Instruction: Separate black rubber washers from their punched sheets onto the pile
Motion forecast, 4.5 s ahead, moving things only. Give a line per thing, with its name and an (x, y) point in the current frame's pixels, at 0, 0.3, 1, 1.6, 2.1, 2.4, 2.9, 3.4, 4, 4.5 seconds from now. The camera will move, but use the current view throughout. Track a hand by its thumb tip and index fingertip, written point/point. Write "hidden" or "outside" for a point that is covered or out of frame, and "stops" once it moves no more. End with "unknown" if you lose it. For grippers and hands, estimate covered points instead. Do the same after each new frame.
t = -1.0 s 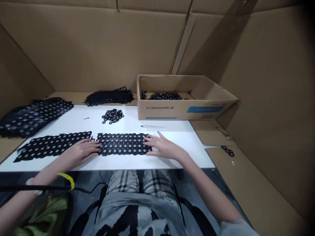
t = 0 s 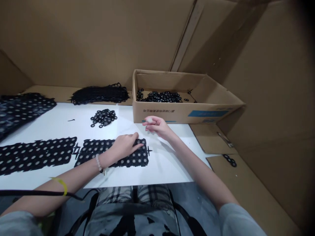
black punched rubber washer sheet: (112, 153) (107, 148) (106, 147) (106, 146) (107, 145) (106, 146) (107, 146) (109, 146) (111, 143) (112, 145)
white pen-shaped tool: (153, 124) (156, 126) (155, 129) (155, 131) (153, 131) (151, 135) (149, 136) (151, 133) (153, 130) (150, 133)
left hand: (142, 144)/(136, 140) (133, 134)/(129, 133) (137, 140)/(135, 138) (135, 131)/(134, 132) (135, 132)/(135, 132) (135, 132)/(136, 132) (134, 131)/(134, 130) (133, 132)/(132, 132) (134, 131)/(134, 132) (135, 131)/(136, 132)
right hand: (147, 127)/(144, 120) (146, 124)/(147, 125) (143, 126)/(145, 124) (142, 132)/(144, 132) (140, 131)/(143, 132) (139, 132)/(140, 133) (138, 133)/(138, 133) (141, 130)/(142, 132) (141, 130)/(143, 130) (139, 131)/(140, 132)

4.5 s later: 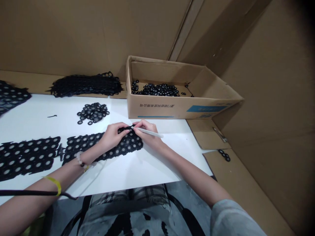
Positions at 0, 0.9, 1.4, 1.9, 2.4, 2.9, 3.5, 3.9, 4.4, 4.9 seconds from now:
black punched rubber washer sheet: (103, 146) (108, 146) (109, 146) (109, 145) (112, 144) (114, 144) (119, 141) stops

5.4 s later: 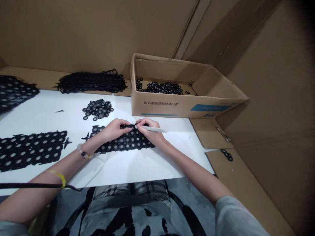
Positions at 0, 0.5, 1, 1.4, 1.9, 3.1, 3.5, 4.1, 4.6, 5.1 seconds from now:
black punched rubber washer sheet: (123, 138) (126, 138) (127, 138) (131, 136) (132, 137) (136, 137) (137, 137) (140, 136) (142, 137) (142, 137)

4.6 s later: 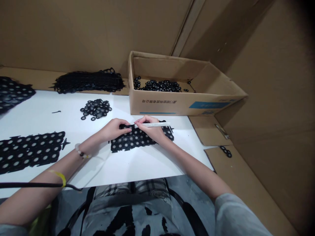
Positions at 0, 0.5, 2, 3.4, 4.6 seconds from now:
black punched rubber washer sheet: (141, 136) (141, 136) (145, 134) (150, 135) (153, 134)

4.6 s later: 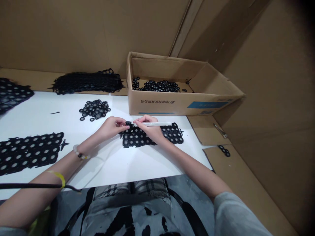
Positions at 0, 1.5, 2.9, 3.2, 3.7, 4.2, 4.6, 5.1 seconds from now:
black punched rubber washer sheet: (152, 134) (153, 134) (147, 135) (147, 135) (141, 134) (134, 134) stops
white pen-shaped tool: (153, 124) (154, 125) (146, 128) (146, 129) (139, 128) (141, 128) (140, 130) (140, 130)
left hand: (130, 127)/(125, 131) (128, 132)/(122, 133) (124, 132)/(114, 132) (126, 132)/(117, 133) (121, 131)/(115, 134) (116, 131)/(114, 126) (118, 132)/(115, 130) (119, 131)/(117, 128)
right hand: (136, 121)/(139, 124) (136, 121)/(140, 124) (133, 129)/(133, 129) (132, 130)/(133, 130) (124, 129)/(125, 130) stops

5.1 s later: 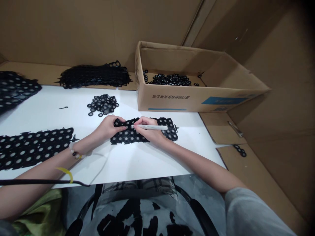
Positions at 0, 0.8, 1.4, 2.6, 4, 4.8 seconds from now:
black punched rubber washer sheet: (144, 131) (137, 135) (136, 134) (132, 134) (130, 133) (129, 131)
left hand: (128, 127)/(126, 124) (125, 135)/(122, 130) (127, 132)/(126, 129) (126, 130)/(122, 130) (126, 130)/(115, 130) (122, 128)/(121, 125)

